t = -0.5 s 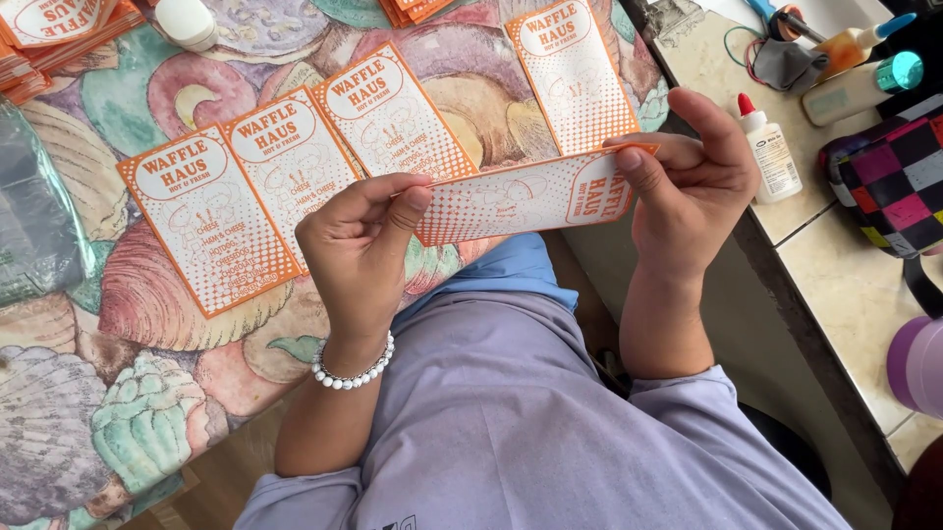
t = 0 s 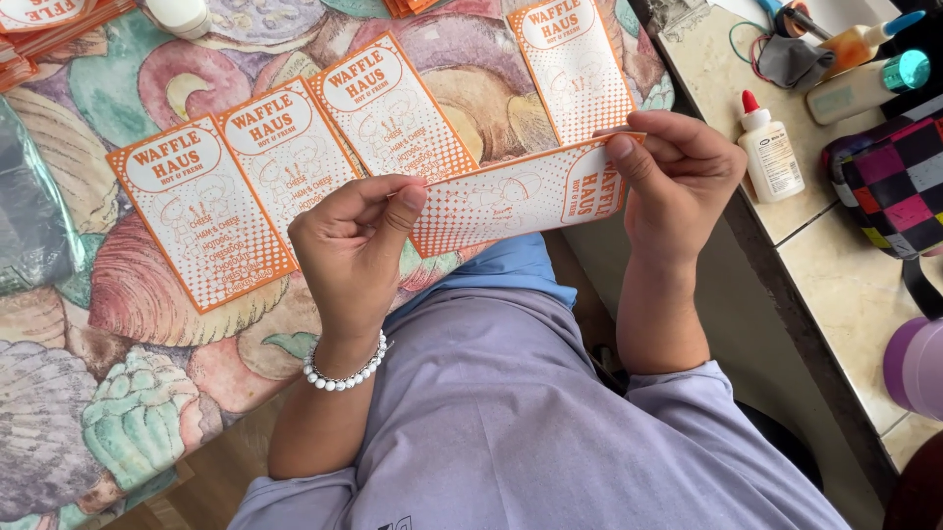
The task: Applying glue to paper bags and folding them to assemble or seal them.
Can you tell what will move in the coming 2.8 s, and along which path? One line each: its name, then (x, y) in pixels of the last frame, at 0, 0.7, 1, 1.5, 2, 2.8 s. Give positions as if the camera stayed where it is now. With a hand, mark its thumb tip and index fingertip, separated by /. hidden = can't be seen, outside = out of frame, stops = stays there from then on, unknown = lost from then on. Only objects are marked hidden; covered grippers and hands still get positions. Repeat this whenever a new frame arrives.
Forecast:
orange and white Waffle Haus paper bag: (522, 197) (463, 230) (470, 230) (501, 208) (622, 156) (582, 49)
left hand: (414, 185)/(415, 181) (459, 292)/(441, 226) (456, 286)/(438, 218) (484, 282)/(458, 223) (490, 230)/(472, 180) (428, 211)/(432, 185)
right hand: (610, 138)/(635, 115) (443, 264)/(431, 209) (480, 230)/(467, 184) (571, 251)/(569, 232) (654, 166)/(648, 107) (484, 143)/(502, 102)

